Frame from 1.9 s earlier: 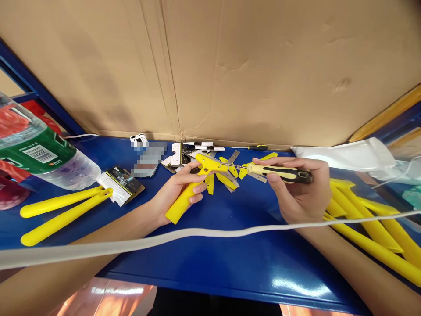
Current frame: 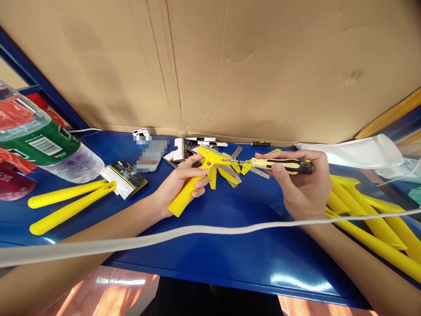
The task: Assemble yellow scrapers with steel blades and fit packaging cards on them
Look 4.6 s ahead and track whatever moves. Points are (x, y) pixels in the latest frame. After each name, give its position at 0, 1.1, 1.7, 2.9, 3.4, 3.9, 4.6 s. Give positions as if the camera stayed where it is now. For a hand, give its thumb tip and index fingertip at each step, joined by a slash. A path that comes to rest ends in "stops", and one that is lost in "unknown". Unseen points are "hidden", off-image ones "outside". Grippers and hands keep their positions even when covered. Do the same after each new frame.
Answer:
yellow and black screwdriver: (268, 164) (271, 166) (269, 165) (261, 163) (255, 163) stops
left hand: (213, 171)/(208, 156) (218, 180)/(211, 160) (222, 181)/(208, 162) (220, 179)/(207, 160) (216, 175)/(204, 157) stops
right hand: (269, 166)/(288, 160) (272, 162)/(291, 160) (262, 170)/(286, 158) (266, 162)/(277, 157) (264, 162)/(267, 160) (255, 171)/(266, 160) (258, 161)/(266, 174)

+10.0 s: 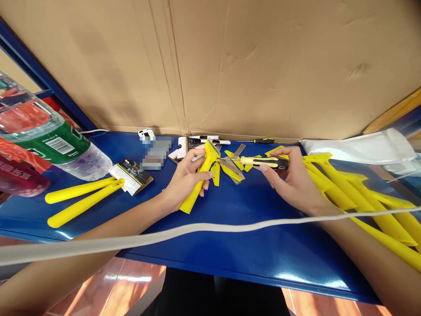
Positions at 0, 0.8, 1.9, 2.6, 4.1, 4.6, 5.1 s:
right hand: (258, 164)/(272, 158) (255, 167)/(268, 164) (255, 166)/(272, 160) (255, 167)/(270, 161) (254, 169)/(270, 161) (259, 161)/(269, 167) (261, 166)/(268, 161)

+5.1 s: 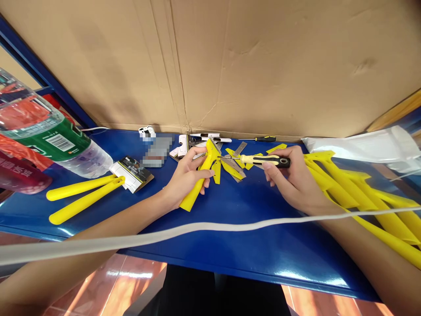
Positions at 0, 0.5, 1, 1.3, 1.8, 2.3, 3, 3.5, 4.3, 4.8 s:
yellow scraper with steel blade: (200, 175) (200, 175) (200, 175) (199, 175) (200, 175) (200, 175) (199, 174) (200, 173) (199, 172) (191, 154)
left hand: (222, 174)/(209, 154) (221, 173)/(208, 154) (221, 173)/(209, 154) (220, 172)/(208, 154) (219, 173)/(209, 154) (220, 172)/(209, 154) (219, 173)/(209, 153) (217, 171)/(208, 153) (219, 171)/(208, 151) (208, 155)/(192, 133)
right hand: (263, 164)/(270, 159) (261, 157)/(274, 170) (255, 167)/(273, 160) (255, 168)/(268, 163) (258, 161)/(270, 167) (261, 157)/(271, 168) (259, 159)/(273, 162) (258, 168)/(266, 167) (263, 156)/(273, 176) (254, 166)/(258, 181)

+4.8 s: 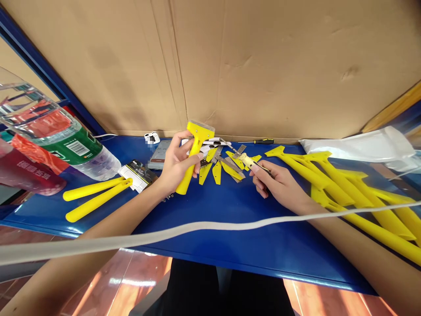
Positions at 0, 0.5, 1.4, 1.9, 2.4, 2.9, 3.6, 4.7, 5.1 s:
yellow scraper with steel blade: (193, 156) (184, 147) (187, 147) (182, 144) (180, 144) (181, 141) (200, 146) (215, 161) (218, 164)
yellow and black screwdriver: (249, 163) (261, 154) (225, 126) (222, 129) (265, 123) (266, 150) (255, 170) (276, 155) (253, 157)
black and white packaging card: hidden hidden hidden (209, 144) (225, 133) (228, 163) (223, 163) (224, 170) (221, 170)
left hand: (208, 157)/(193, 137) (199, 148)/(182, 128) (203, 147)/(190, 131) (194, 138)/(188, 133) (187, 133)/(181, 133) (180, 132)/(176, 135) (201, 139)/(196, 140) (213, 155)/(210, 149) (216, 158)/(213, 151)
right hand: (251, 166)/(257, 181) (254, 160)/(262, 171) (215, 138)/(219, 138) (213, 142)/(219, 140) (233, 141)/(254, 140) (242, 162)/(255, 165) (242, 170)/(240, 170) (242, 165)/(263, 174) (230, 177)/(243, 176)

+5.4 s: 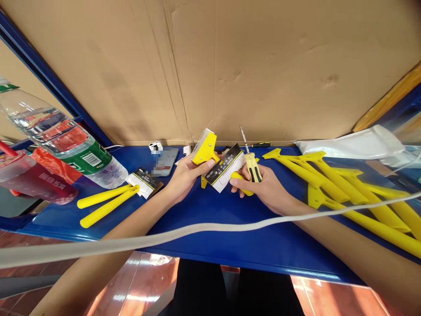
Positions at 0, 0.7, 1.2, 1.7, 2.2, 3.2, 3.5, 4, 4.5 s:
yellow scraper with steel blade: (220, 168) (224, 161) (219, 168) (218, 174) (222, 172) (230, 158) (231, 160) (228, 162) (226, 166)
yellow and black screwdriver: (251, 161) (246, 174) (238, 186) (241, 166) (245, 160) (257, 181) (256, 188) (241, 180) (242, 186)
black and white packaging card: (226, 168) (229, 163) (221, 166) (220, 173) (222, 174) (215, 159) (219, 158) (214, 160) (212, 155)
left hand: (216, 161)/(215, 157) (207, 158)/(225, 164) (199, 147)/(217, 155) (216, 166)/(220, 158) (209, 154)/(218, 162) (195, 143)/(211, 151) (198, 143)/(216, 152) (218, 169)/(214, 154) (215, 161)/(211, 149)
right hand: (227, 184)/(243, 180) (253, 172)/(251, 178) (249, 176)/(245, 184) (229, 176)/(234, 174) (229, 175)/(236, 176) (248, 165)/(257, 178) (252, 166)/(255, 180) (248, 168)/(248, 176) (229, 178)/(250, 184)

